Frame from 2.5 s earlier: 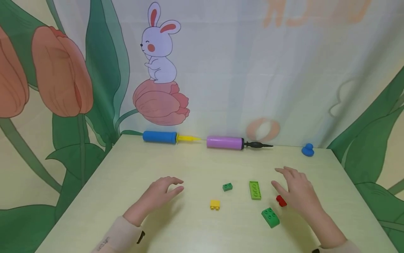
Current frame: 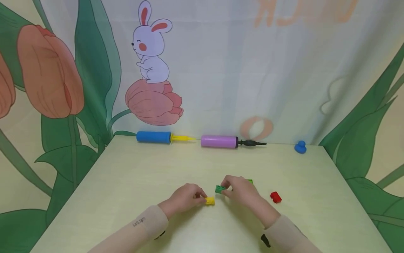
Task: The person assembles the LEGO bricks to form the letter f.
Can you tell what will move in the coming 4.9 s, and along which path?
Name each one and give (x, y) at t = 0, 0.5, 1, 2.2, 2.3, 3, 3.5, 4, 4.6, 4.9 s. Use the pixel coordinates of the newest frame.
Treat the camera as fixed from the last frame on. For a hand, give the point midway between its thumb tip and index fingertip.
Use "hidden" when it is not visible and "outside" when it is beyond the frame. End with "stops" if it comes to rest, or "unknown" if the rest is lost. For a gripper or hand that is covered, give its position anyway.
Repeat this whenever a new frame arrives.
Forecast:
small dark green brick: (220, 189) (219, 191) (215, 188) (215, 189) (215, 189) (212, 192) stops
right hand: (220, 185) (219, 186) (216, 183) (216, 182) (216, 183) (213, 187) (211, 186) (211, 187) stops

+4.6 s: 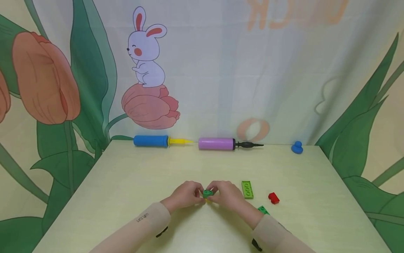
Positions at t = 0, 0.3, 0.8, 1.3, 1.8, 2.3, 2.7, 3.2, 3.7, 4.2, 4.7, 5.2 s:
right hand: (206, 189) (206, 190) (206, 191) (206, 192) (207, 192) (207, 193) (208, 193) (210, 191) (208, 192) (225, 179) (242, 180) (243, 181)

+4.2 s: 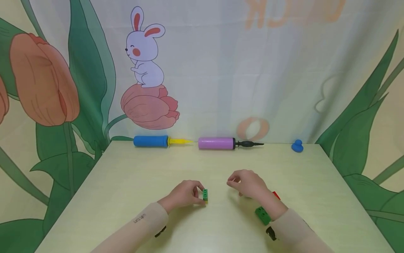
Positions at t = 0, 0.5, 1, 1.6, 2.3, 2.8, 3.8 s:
long lime green brick: (248, 189) (248, 189) (247, 188) (244, 179) (236, 182) (232, 181) (217, 186)
right hand: (226, 179) (242, 179) (243, 181) (238, 173) (233, 176) (229, 175) (214, 180)

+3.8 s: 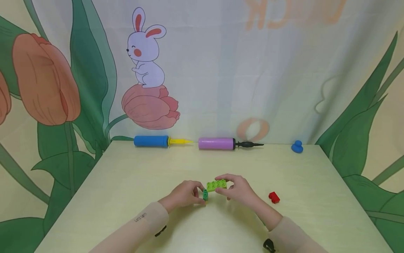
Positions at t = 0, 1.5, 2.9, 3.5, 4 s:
long lime green brick: (217, 186) (208, 191) stops
right hand: (214, 180) (207, 187) stops

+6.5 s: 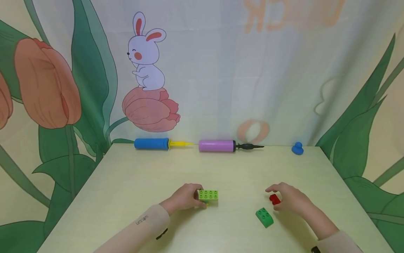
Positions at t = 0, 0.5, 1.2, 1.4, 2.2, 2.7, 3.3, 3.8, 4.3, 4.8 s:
small red brick: (275, 200) (274, 200) (275, 199) (276, 200) (262, 188) (248, 184) (233, 182) (222, 183) (216, 185) (207, 189)
right hand: (264, 194) (267, 196) (266, 196) (267, 196) (255, 184) (244, 181) (230, 178) (219, 180) (213, 183) (206, 185)

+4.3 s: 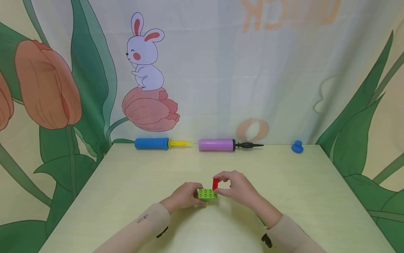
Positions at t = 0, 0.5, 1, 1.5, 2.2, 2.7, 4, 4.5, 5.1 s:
small red brick: (215, 184) (207, 188) stops
right hand: (213, 181) (206, 184) stops

